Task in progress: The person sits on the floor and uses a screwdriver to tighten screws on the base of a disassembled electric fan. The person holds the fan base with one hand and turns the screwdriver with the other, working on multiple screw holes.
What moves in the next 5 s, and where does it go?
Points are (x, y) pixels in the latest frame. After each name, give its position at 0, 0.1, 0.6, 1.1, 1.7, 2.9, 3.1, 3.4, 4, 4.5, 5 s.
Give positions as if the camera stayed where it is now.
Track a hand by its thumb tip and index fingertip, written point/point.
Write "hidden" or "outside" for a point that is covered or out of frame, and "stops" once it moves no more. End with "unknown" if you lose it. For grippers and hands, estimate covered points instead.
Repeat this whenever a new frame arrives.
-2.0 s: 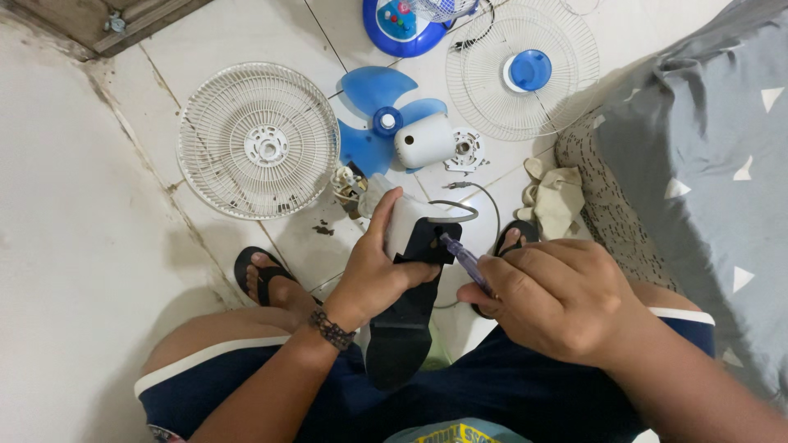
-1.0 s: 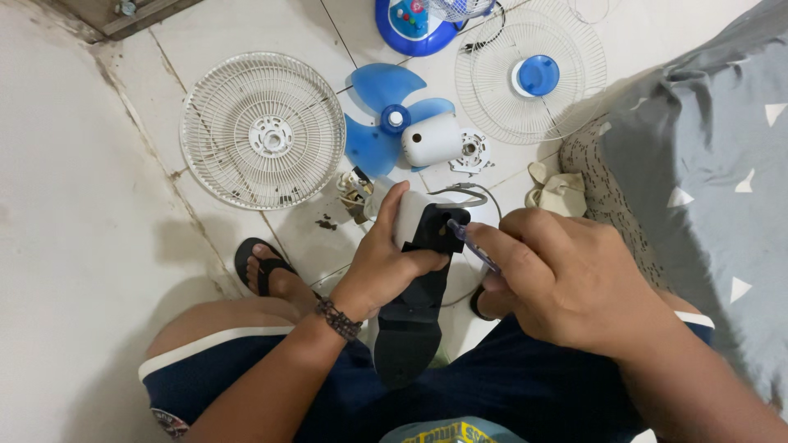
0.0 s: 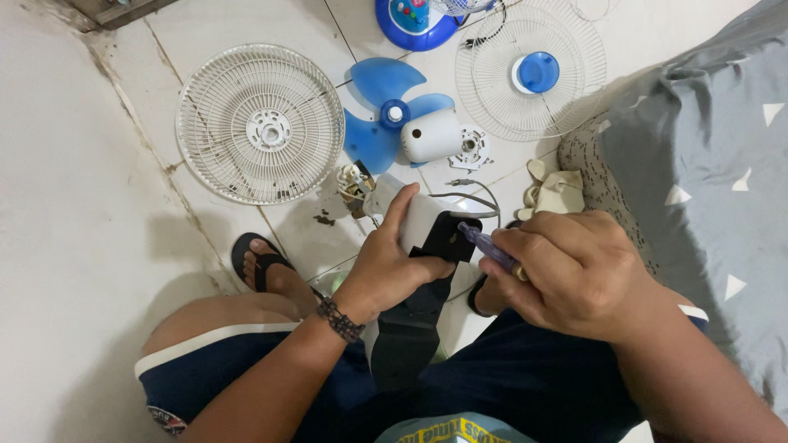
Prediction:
purple screwdriver: (490, 249) (491, 248) (490, 245) (502, 252) (481, 243) (490, 248) (489, 245) (484, 243) (475, 241) (486, 244) (483, 248)
right hand: (487, 261)/(500, 238) (487, 256)/(503, 240) (483, 255)/(539, 266) (511, 266)/(492, 229) (495, 267)/(498, 254) (471, 270)/(532, 265) (465, 286)/(519, 240) (490, 287)/(493, 251) (477, 286)/(499, 270) (487, 254)/(514, 251) (471, 280)/(498, 236)

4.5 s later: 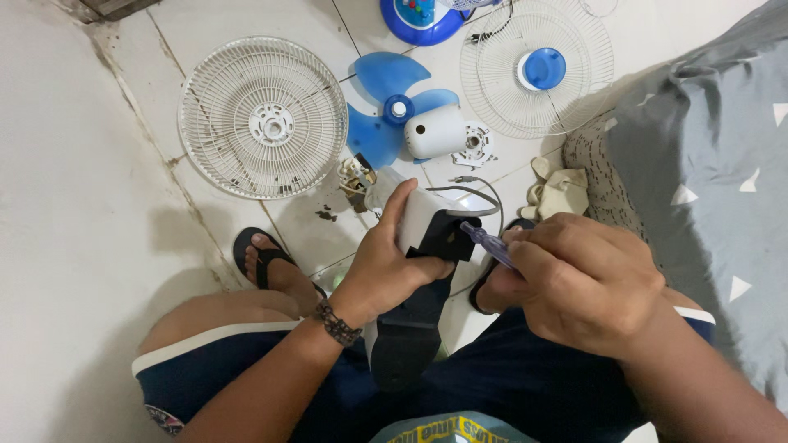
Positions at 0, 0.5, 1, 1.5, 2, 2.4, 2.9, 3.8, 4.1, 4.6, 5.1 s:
purple screwdriver: (490, 244) (487, 248) (472, 237) (470, 233) (475, 234) (478, 232) (643, 228) (594, 204) (520, 267) (496, 264) (488, 251)
left hand: (451, 267)/(412, 178) (445, 272)/(412, 180) (451, 279)/(422, 188) (446, 272)/(411, 182) (449, 267)/(410, 179) (448, 264)/(409, 177) (444, 282)/(424, 179) (444, 273)/(411, 177) (444, 268)/(405, 175) (435, 263)/(406, 180) (428, 250)/(408, 171)
right hand: (491, 254)/(519, 251) (474, 280)/(503, 236) (479, 285)/(483, 262) (494, 258)/(505, 256) (500, 244)/(505, 242) (492, 259)/(506, 236) (693, 231)/(707, 202) (561, 210)/(571, 196) (458, 265)/(486, 225) (451, 267)/(468, 202) (453, 246)/(462, 189)

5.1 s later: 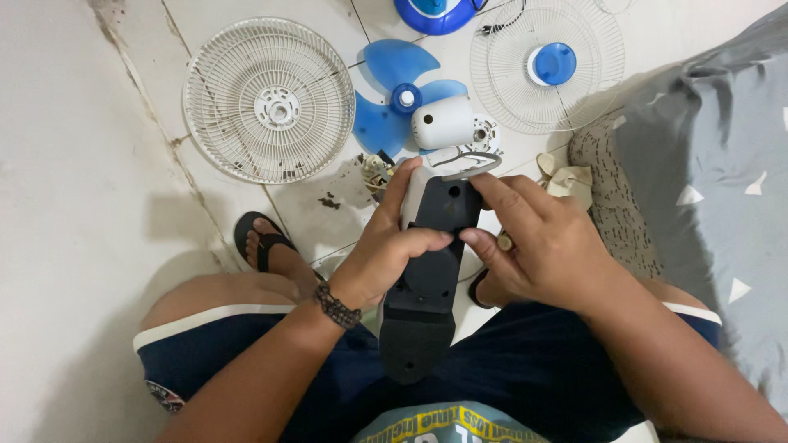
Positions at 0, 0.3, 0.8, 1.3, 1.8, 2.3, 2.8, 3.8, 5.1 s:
white fan base with black back plate: (426, 271) (427, 253) (429, 227) (422, 222) (413, 217) (382, 195) (371, 182) (361, 192) (412, 225)
purple screwdriver: (504, 241) (501, 250) (487, 254) (484, 257) (502, 240) (510, 158) (451, 197) (457, 171) (523, 221)
left hand: (441, 239)/(422, 160) (421, 216)/(406, 145) (408, 194)/(384, 123) (438, 224)/(377, 125) (430, 215)/(369, 119) (397, 185)/(351, 111) (385, 177)/(354, 128) (374, 188)/(326, 119) (425, 228)/(369, 141)
right hand: (468, 236)/(481, 178) (468, 284)/(458, 231) (453, 305)/(431, 233) (448, 312)/(433, 235) (483, 273)/(451, 231) (486, 167)/(486, 161) (443, 203)/(441, 197) (444, 170)/(448, 171) (476, 234)/(473, 233)

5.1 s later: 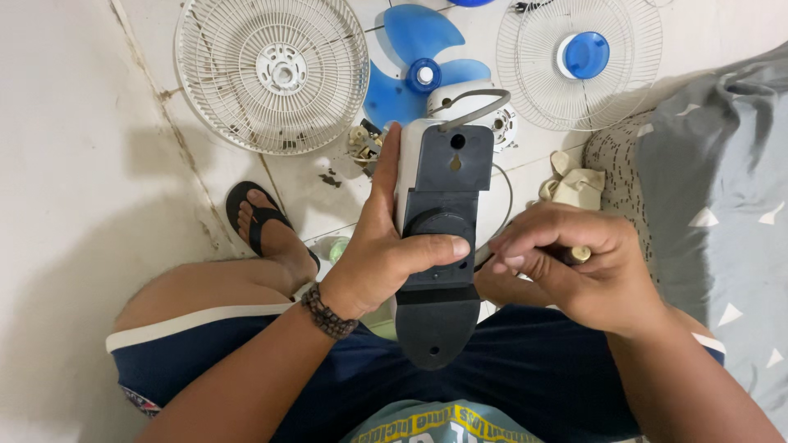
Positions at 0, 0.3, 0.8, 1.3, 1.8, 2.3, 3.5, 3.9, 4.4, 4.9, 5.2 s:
purple screwdriver: (570, 255) (548, 267) (536, 272) (525, 285) (597, 236) (559, 313) (521, 332) (510, 315) (519, 310) (520, 312) (501, 307)
small screw: (483, 261) (475, 267) (467, 265) (457, 269) hidden hidden hidden hidden hidden hidden hidden
right hand: (512, 258)/(509, 259) (489, 273)/(493, 269) (475, 271)/(479, 265) (465, 274)/(468, 270) (638, 237)/(616, 225) (624, 356)/(601, 351) (504, 362)/(517, 346) (533, 331)/(530, 332) (535, 312)/(540, 317) (542, 322)/(540, 328) (514, 314)/(527, 319)

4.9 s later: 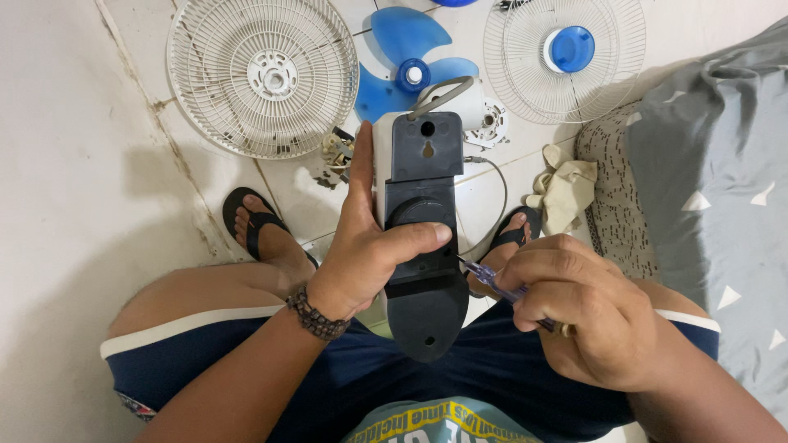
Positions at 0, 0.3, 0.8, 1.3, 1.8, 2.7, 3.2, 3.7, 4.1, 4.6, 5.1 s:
purple screwdriver: (508, 292) (489, 286) (487, 279) (505, 287) (503, 294) (492, 296) (484, 299) (470, 284) (475, 288) (485, 290) (469, 286)
left hand: (438, 234)/(375, 127) (441, 233)/(372, 129) (444, 234)/(374, 130) (446, 237)/(380, 133) (440, 234)/(375, 134) (442, 237)/(378, 135) (444, 233)/(377, 135) (444, 237)/(379, 134) (449, 244)/(389, 141) (448, 237)/(382, 133) (449, 244)/(388, 138)
right hand: (531, 302)/(527, 304) (502, 295)/(512, 294) (527, 288)/(512, 267) (513, 304)/(552, 301) (514, 303)/(563, 314) (501, 312)/(545, 320) (468, 323)/(518, 306) (487, 325)/(478, 287) (487, 296)/(511, 298) (466, 324)/(509, 291) (483, 330)/(485, 299)

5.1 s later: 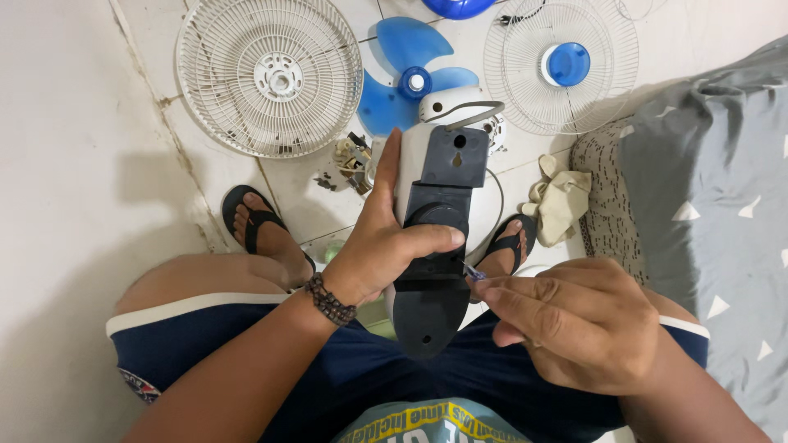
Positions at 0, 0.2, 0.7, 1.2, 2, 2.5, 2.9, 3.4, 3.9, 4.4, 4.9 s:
purple screwdriver: (477, 276) (495, 306) (480, 286) (509, 314) (505, 323) (505, 312) (506, 312) (511, 326) (496, 285) (471, 278) (490, 295)
left hand: (455, 238)/(397, 135) (455, 239)/(397, 136) (458, 241)/(407, 130) (461, 250)/(407, 135) (456, 243)/(402, 138) (458, 242)/(400, 137) (457, 241)/(402, 137) (462, 251)/(420, 137) (452, 240)/(397, 136) (454, 241)/(403, 141) (458, 246)/(404, 140)
right hand: (489, 319)/(493, 287) (469, 338)/(492, 288) (511, 326)/(496, 315) (469, 334)/(516, 304) (491, 315)/(486, 300) (462, 325)/(511, 297) (462, 327)/(496, 300) (477, 327)/(489, 302) (470, 294)/(502, 283) (508, 304)/(515, 302) (493, 307)/(528, 310)

